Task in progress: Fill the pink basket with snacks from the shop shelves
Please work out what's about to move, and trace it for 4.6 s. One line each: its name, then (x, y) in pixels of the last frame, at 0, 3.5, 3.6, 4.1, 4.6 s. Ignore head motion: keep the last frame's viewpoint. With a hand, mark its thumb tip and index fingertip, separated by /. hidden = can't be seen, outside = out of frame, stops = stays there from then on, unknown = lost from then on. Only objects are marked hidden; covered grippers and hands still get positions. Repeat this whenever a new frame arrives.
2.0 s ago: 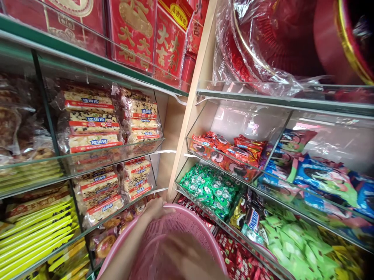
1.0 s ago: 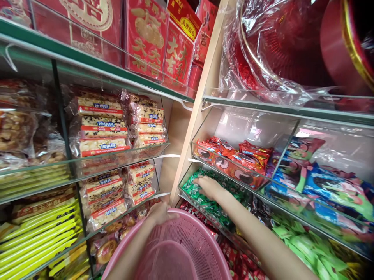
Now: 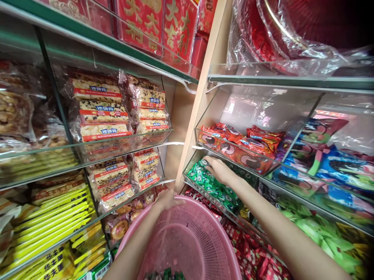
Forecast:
right hand: (207, 167)/(202, 162) (186, 197)/(187, 202) (194, 178)/(196, 179) (187, 174)/(198, 165) (195, 176)/(196, 167)

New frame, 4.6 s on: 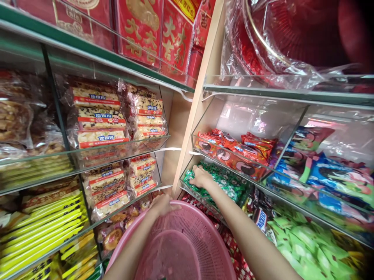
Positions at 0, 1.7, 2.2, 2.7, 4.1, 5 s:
handful of green candies: (194, 177) (156, 271) hidden hidden hidden hidden
right hand: (192, 181)/(193, 172) (156, 277)/(156, 265) unknown

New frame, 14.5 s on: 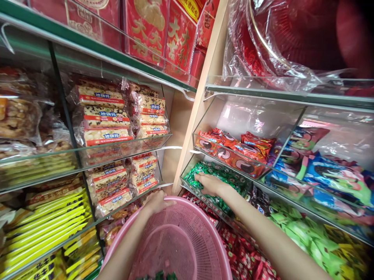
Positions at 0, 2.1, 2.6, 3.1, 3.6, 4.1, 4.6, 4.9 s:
pink plastic basket: (169, 244) (174, 252) (173, 249) (172, 249) (173, 246) (172, 244) stops

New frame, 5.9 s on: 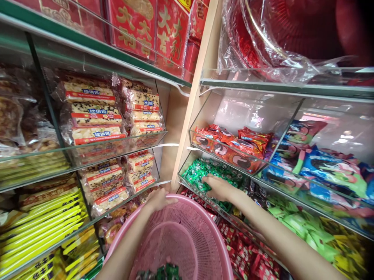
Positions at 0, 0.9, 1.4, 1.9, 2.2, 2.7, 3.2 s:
pink plastic basket: (170, 243) (171, 246) (172, 248) (173, 253) (171, 256) (170, 259) (170, 263)
handful of green candies: (206, 187) (201, 176) (141, 270) hidden hidden hidden hidden
right hand: (209, 194)/(203, 186) (202, 178)/(197, 173) outside/(132, 268) outside outside outside outside/(159, 269)

